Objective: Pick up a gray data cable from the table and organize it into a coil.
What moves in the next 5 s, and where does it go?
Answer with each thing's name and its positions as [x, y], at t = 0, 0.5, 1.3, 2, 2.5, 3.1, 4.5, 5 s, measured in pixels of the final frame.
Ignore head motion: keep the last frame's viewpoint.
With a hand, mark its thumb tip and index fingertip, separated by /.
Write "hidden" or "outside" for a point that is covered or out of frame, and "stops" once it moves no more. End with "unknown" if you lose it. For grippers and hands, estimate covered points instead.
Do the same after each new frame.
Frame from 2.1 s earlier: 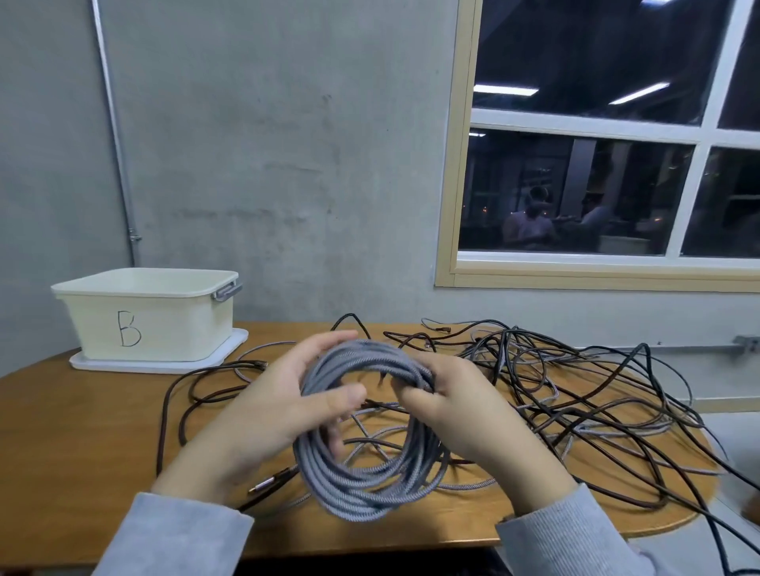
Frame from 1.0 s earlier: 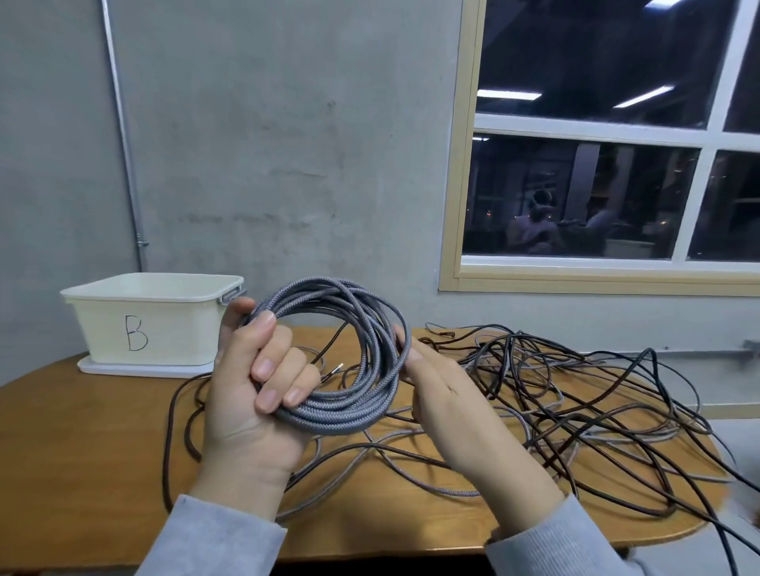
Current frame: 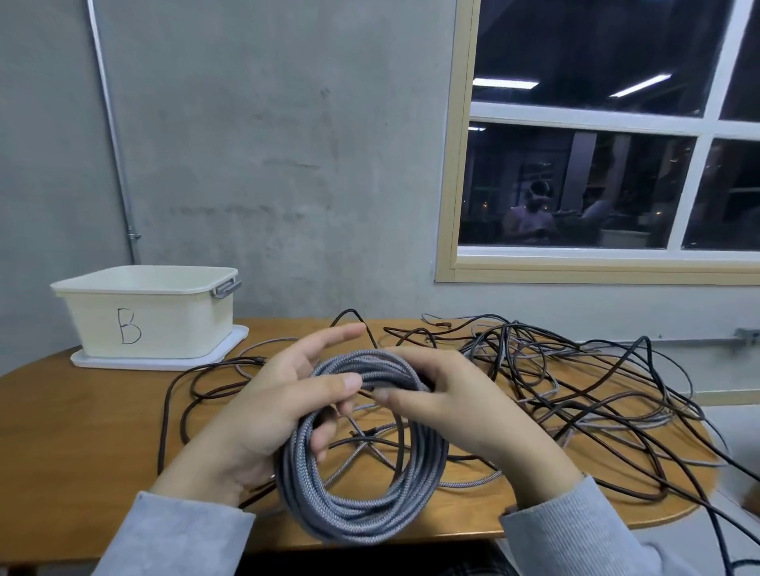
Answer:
gray braided data cable: [362, 449] [333, 352] [333, 391] [374, 402] [373, 390] [377, 383] [364, 420] [339, 368]
left hand: [368, 387]/[374, 323] [285, 310]/[281, 282] [289, 370]/[281, 351] [335, 369]/[335, 365] [332, 357]/[307, 319] [333, 345]/[297, 295] [347, 390]/[364, 316] [300, 336]/[300, 319]
right hand: [369, 387]/[349, 360] [421, 364]/[411, 369] [414, 394]/[408, 383] [432, 377]/[424, 376] [431, 387]/[421, 327] [407, 428]/[406, 310] [504, 294]/[486, 308] [397, 380]/[397, 400]

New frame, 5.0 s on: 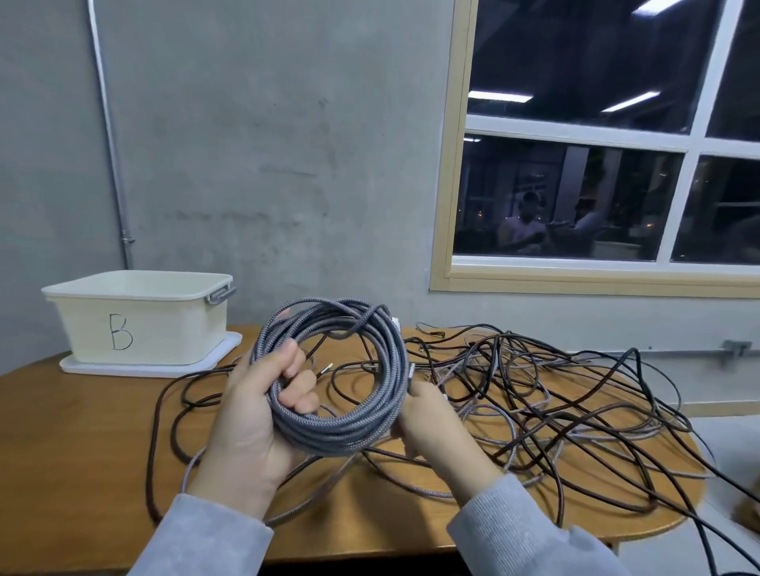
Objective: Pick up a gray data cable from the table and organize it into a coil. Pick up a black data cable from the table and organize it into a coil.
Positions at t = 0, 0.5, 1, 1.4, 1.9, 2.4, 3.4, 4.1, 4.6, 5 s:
gray braided data cable: [332, 378] [328, 397] [268, 389] [158, 380] [41, 408] [44, 418] [107, 389] [131, 375] [95, 377] [94, 371]
left hand: [294, 346]/[294, 328] [300, 355]/[290, 309] [244, 354]/[248, 319] [118, 348]/[152, 311] [34, 363]/[38, 366] [25, 398]/[26, 385] [94, 360]/[95, 344] [127, 366]/[119, 365] [74, 357]/[76, 352] [81, 346]/[85, 345]
right hand: [390, 389]/[390, 410] [355, 336]/[367, 278] [299, 332]/[298, 306] [184, 341]/[202, 307] [73, 384]/[60, 346] [65, 378]/[79, 354] [138, 356]/[141, 365] [161, 351]/[176, 355] [118, 362]/[136, 342] [120, 357]/[136, 347]

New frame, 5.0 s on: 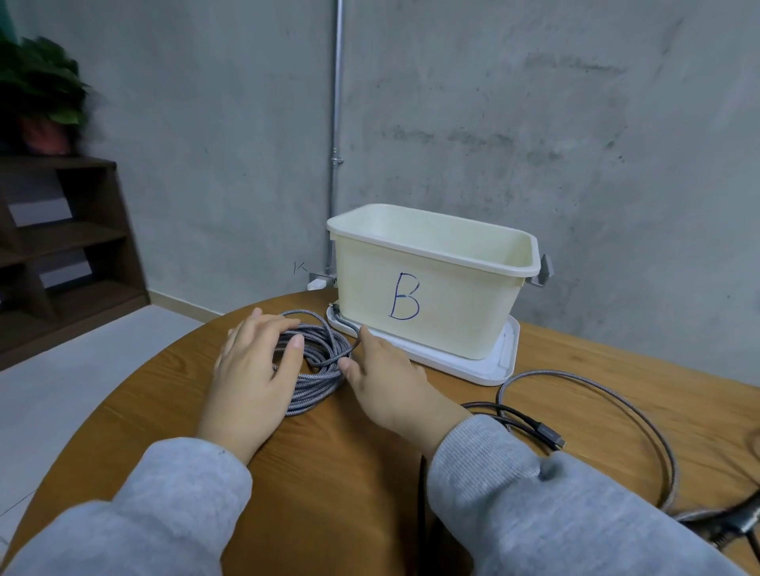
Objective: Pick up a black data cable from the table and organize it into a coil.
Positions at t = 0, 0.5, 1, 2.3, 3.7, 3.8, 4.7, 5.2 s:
left hand: [296, 334]/[299, 321] [346, 372]/[353, 344] [545, 538]/[545, 474] unknown
right hand: [339, 353]/[355, 333] [375, 370]/[393, 334] [648, 506]/[618, 391] unknown

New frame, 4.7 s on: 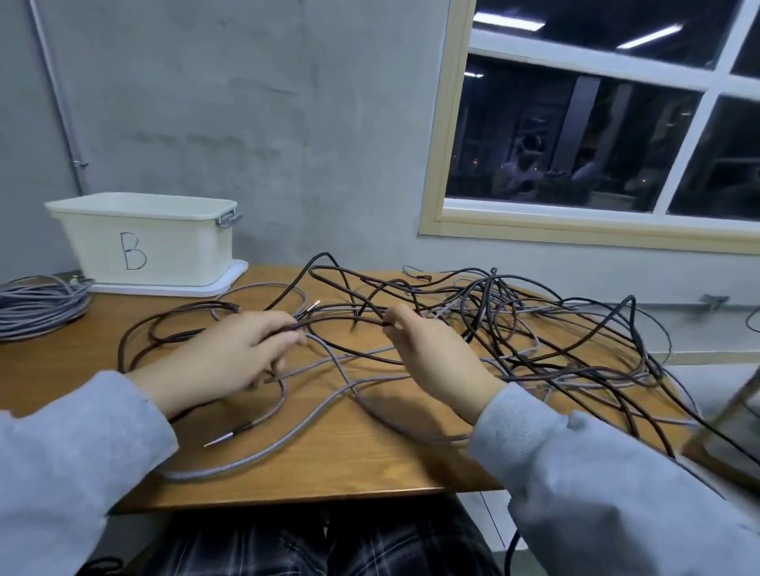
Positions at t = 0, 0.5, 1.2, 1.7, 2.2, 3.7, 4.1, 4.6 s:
black data cable: [344, 312] [389, 211] [313, 228] [255, 210] [321, 188] [435, 326] [453, 311] [391, 352]
left hand: [301, 333]/[307, 350] [291, 191]/[289, 205] [246, 212]/[278, 203] [162, 186]/[174, 176] [162, 129]/[174, 153] [394, 388]/[363, 333] [375, 382]/[371, 357] [321, 376]/[355, 368]
right hand: [382, 327]/[385, 320] [494, 260]/[477, 245] [330, 270]/[337, 207] [354, 247]/[337, 229] [466, 278]/[451, 271] [524, 372]/[533, 333] [533, 323]/[535, 319] [419, 374]/[421, 342]

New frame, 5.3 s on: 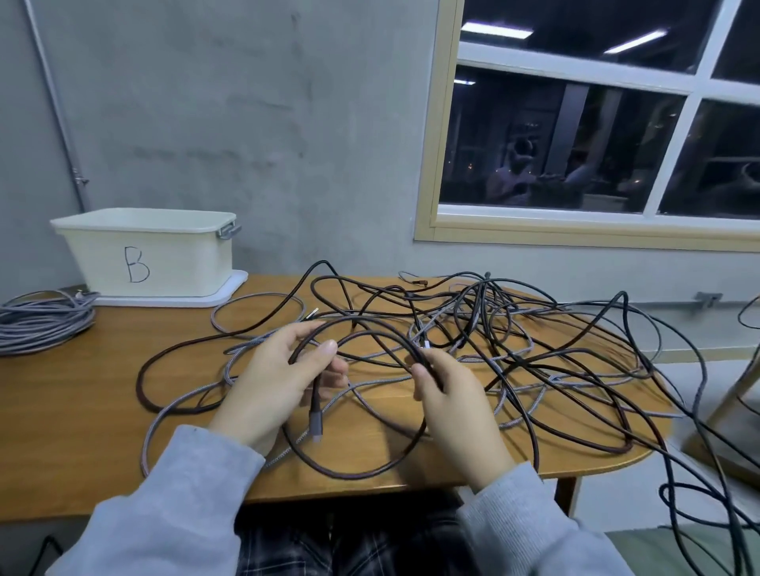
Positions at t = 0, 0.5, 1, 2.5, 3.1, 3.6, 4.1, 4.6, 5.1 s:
black data cable: [362, 321] [383, 325] [369, 320] [396, 311] [377, 317] [388, 318] [411, 308] [368, 319] [392, 339]
left hand: [330, 341]/[328, 320] [346, 336]/[360, 302] [351, 314]/[375, 324] [352, 359]/[379, 342] [348, 342]/[362, 336] [365, 387]/[373, 348] [333, 353]/[353, 376] [337, 332]/[350, 326] [353, 354]/[380, 349]
right hand: [415, 359]/[404, 359] [425, 332]/[405, 343] [386, 301]/[345, 274] [438, 312]/[424, 317] [414, 326]/[399, 317] [426, 327]/[419, 304] [460, 321]/[450, 313] [428, 320]/[397, 337] [458, 321]/[439, 318]

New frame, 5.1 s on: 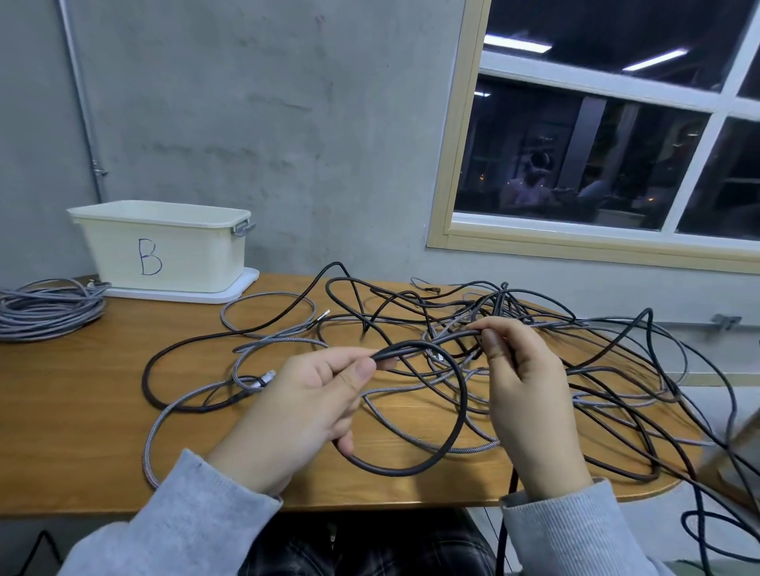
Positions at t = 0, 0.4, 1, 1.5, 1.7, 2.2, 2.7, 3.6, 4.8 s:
black data cable: [413, 346] [392, 344] [406, 328] [424, 340] [430, 331] [377, 325] [389, 353] [343, 316] [340, 343]
left hand: [373, 360]/[401, 356] [353, 349]/[375, 336] [358, 354]/[376, 317] [361, 370]/[387, 329] [371, 380]/[391, 356] [344, 330]/[373, 336] [371, 356]/[401, 369] [289, 309]/[315, 343] [318, 329]/[353, 315]
right hand: [483, 331]/[464, 327] [431, 361]/[396, 337] [457, 339]/[437, 334] [501, 329]/[485, 325] [497, 331]/[483, 327] [444, 347]/[430, 332] [438, 352]/[422, 345] [474, 354]/[467, 350] [338, 412]/[317, 418]

